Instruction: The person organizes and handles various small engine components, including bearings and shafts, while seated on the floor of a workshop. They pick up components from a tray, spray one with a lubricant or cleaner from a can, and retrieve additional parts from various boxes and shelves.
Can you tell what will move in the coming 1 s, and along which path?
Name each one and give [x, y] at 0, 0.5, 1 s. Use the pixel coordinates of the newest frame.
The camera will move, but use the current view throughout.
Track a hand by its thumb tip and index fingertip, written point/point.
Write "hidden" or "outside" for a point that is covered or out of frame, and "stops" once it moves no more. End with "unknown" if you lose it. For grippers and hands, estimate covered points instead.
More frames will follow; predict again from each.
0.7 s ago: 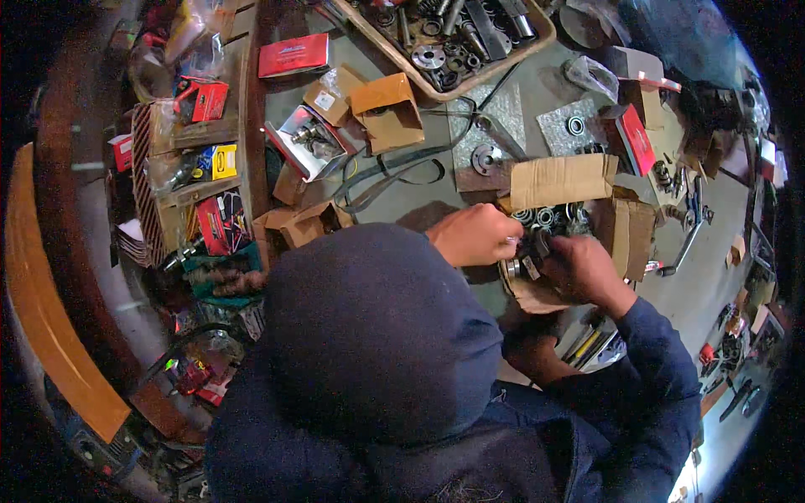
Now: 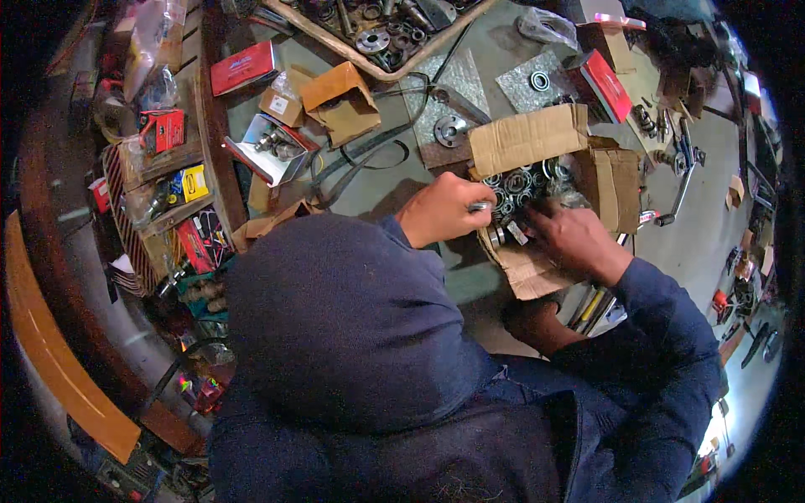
left hand: [487, 212]/[490, 202] [479, 208]/[485, 201] [342, 107]/[325, 103]
right hand: [540, 238]/[535, 209] [542, 235]/[552, 208] [532, 236]/[548, 208]

